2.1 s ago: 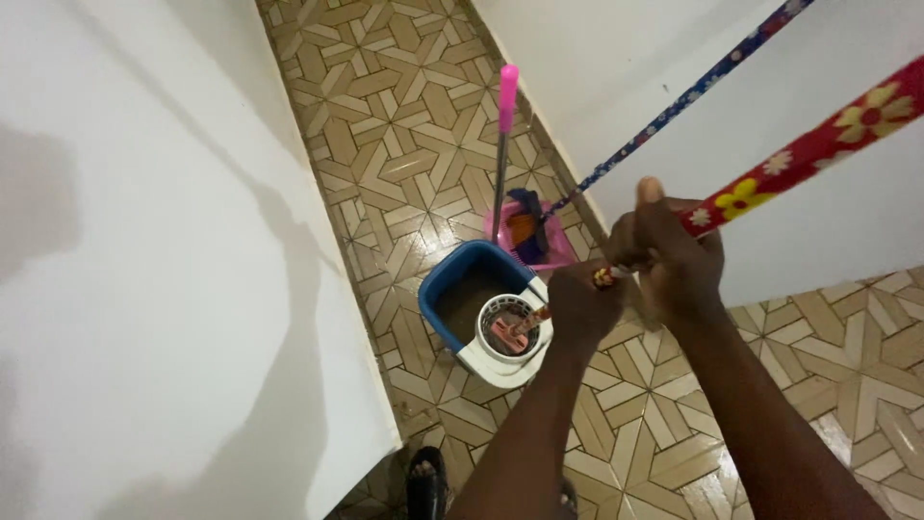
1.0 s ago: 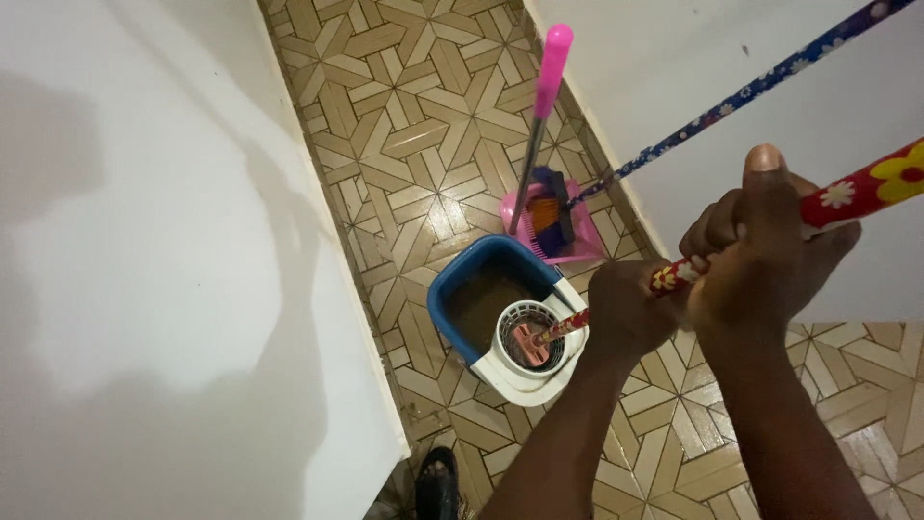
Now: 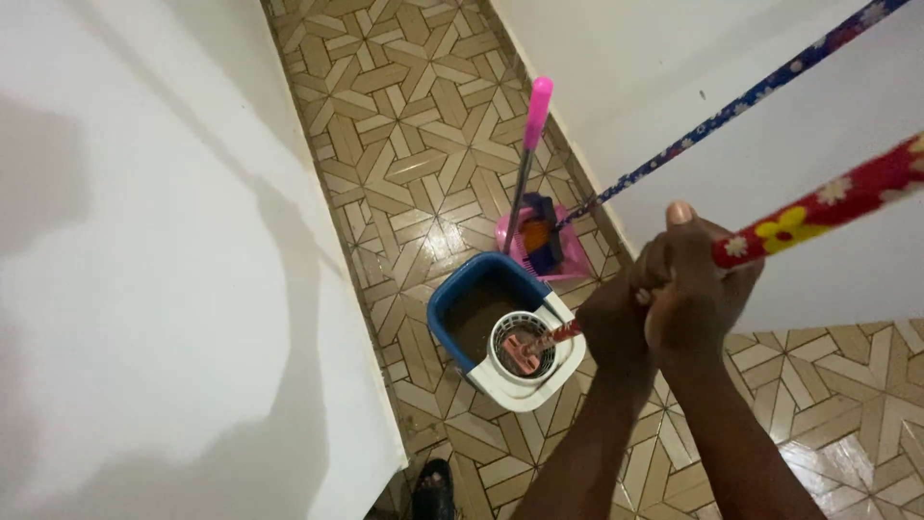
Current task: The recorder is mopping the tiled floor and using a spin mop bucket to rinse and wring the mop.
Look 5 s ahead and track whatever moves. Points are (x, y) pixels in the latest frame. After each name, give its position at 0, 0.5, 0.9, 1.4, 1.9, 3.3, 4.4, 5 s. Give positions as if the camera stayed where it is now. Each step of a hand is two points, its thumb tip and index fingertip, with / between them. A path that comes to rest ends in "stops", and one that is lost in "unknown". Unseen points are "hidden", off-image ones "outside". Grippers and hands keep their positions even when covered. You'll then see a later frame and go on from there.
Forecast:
string mop with red floral handle: (635, 296) (642, 299) (642, 300) (649, 287) (757, 313) outside outside outside
left hand: (672, 276)/(652, 289) (711, 296)/(685, 297) (724, 298)/(691, 301) (710, 275)/(687, 277) (722, 334)/(732, 314) outside outside outside
right hand: (677, 206)/(684, 264) (740, 196)/(733, 262) (748, 190)/(748, 229) (743, 176)/(745, 219) (869, 235)/(877, 290) outside outside unknown

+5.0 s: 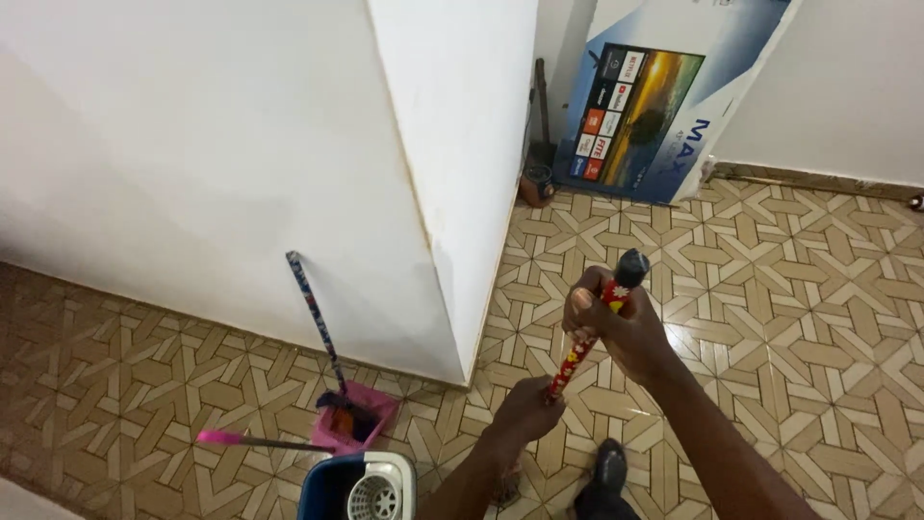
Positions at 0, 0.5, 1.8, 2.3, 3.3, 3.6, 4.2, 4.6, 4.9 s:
string mop with red floral handle: (556, 387) (599, 313) (739, 127) (805, 136) (780, 115) (780, 120) (752, 128) (815, 121) (799, 117)
left hand: (566, 400)/(555, 403) (587, 338)/(579, 348) (709, 174)/(704, 175) (789, 165)/(790, 167) (762, 154)/(758, 154) (758, 165)/(758, 163) (723, 180)/(716, 176) (787, 170)/(785, 174) (768, 171)/(760, 168)
right hand: (581, 295)/(592, 313) (679, 178)/(690, 216) (851, 63)/(827, 77) (893, 106)/(875, 119) (881, 71)/(865, 91) (890, 50)/(887, 57) (879, 44)/(857, 66) outside/(912, 65) outside

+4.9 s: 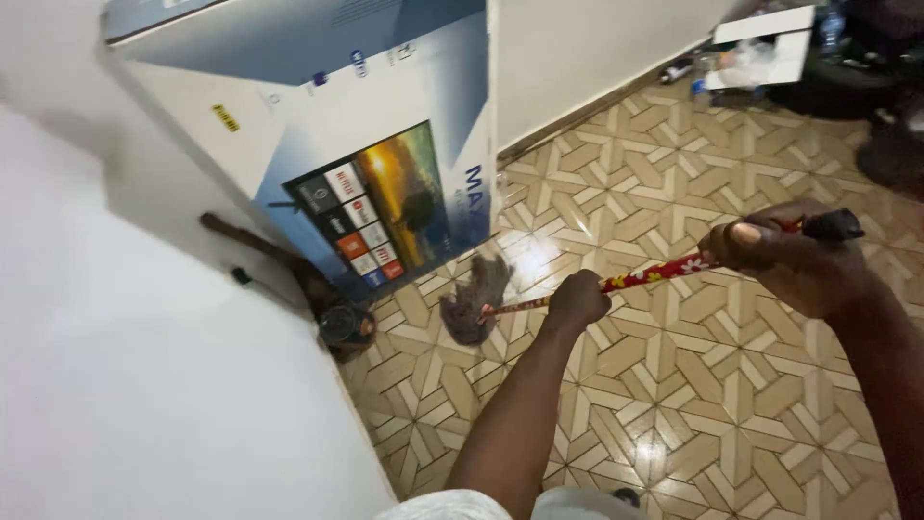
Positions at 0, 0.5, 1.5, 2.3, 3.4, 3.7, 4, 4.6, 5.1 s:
string mop with red floral handle: (606, 286) (543, 333) (574, 254) (567, 216) (743, 201) (807, 254) (852, 269) (804, 267) (849, 234)
left hand: (604, 299)/(594, 289) (545, 344)/(527, 343) (575, 269)/(571, 266) (559, 244)/(552, 245) (727, 224)/(718, 220) (788, 271)/(775, 264) (845, 283)/(830, 280) (789, 282)/(776, 280) (815, 251)/(802, 248)
right hand: (736, 228)/(771, 259) (627, 290)/(617, 284) (662, 215)/(659, 236) (649, 155)/(661, 175) (905, 137)/(904, 155) outside outside outside outside

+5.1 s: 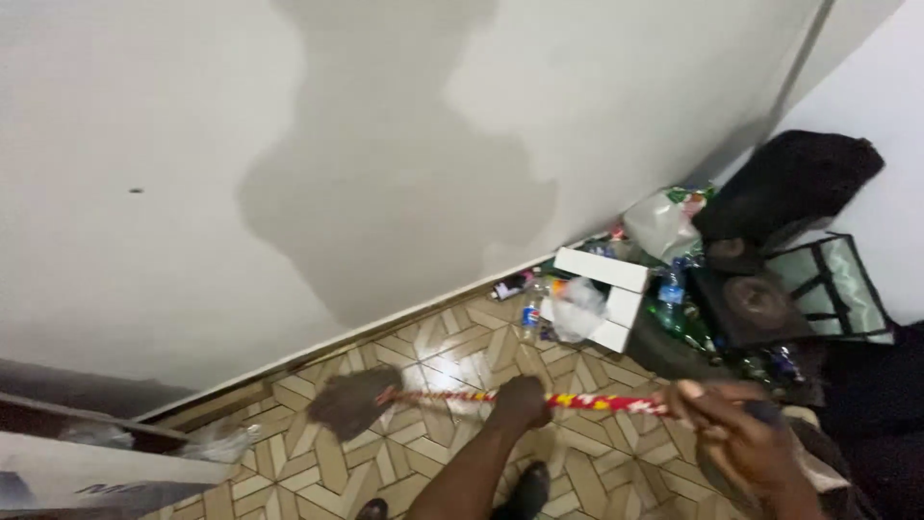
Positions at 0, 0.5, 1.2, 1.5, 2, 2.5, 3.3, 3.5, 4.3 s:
string mop with red floral handle: (552, 400) (599, 358) (521, 338) (556, 275) (539, 264) (529, 296) (655, 261) (611, 259) (574, 268)
left hand: (541, 409)/(535, 402) (590, 373)/(581, 367) (515, 357)/(506, 354) (557, 291)/(544, 286) (532, 287)/(524, 288) (517, 321)/(506, 322) (642, 288)/(628, 282) (603, 289)/(590, 288) (567, 287)/(565, 284)
right hand: (696, 387)/(709, 425) (788, 333)/(795, 367) (610, 276)/(604, 290) (639, 223)/(638, 244) (626, 185)/(639, 208) (613, 230)/(622, 254) (785, 209)/(799, 236) (730, 197)/(733, 222) (669, 276)/(660, 262)

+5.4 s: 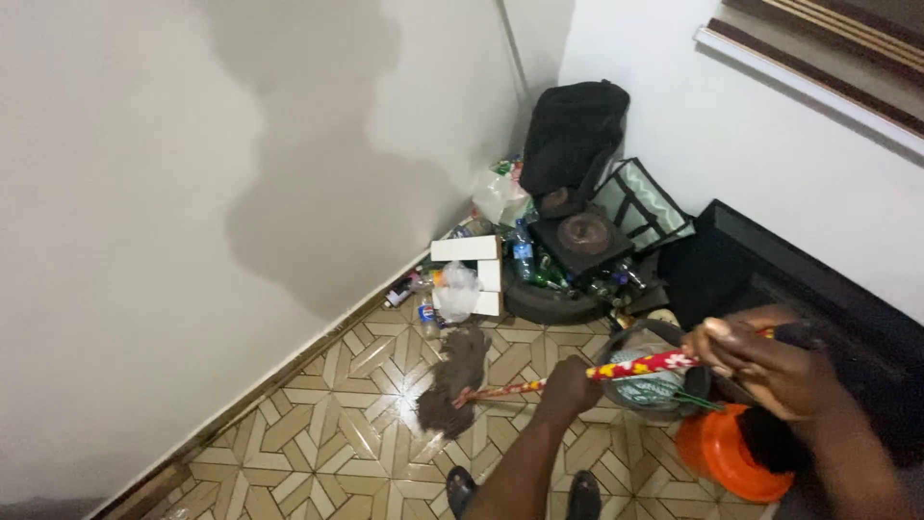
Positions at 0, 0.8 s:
string mop with red floral handle: (595, 373) (666, 294)
left hand: (597, 380)/(584, 377) (654, 312)/(655, 310)
right hand: (717, 319)/(737, 367) (757, 281)/(788, 281)

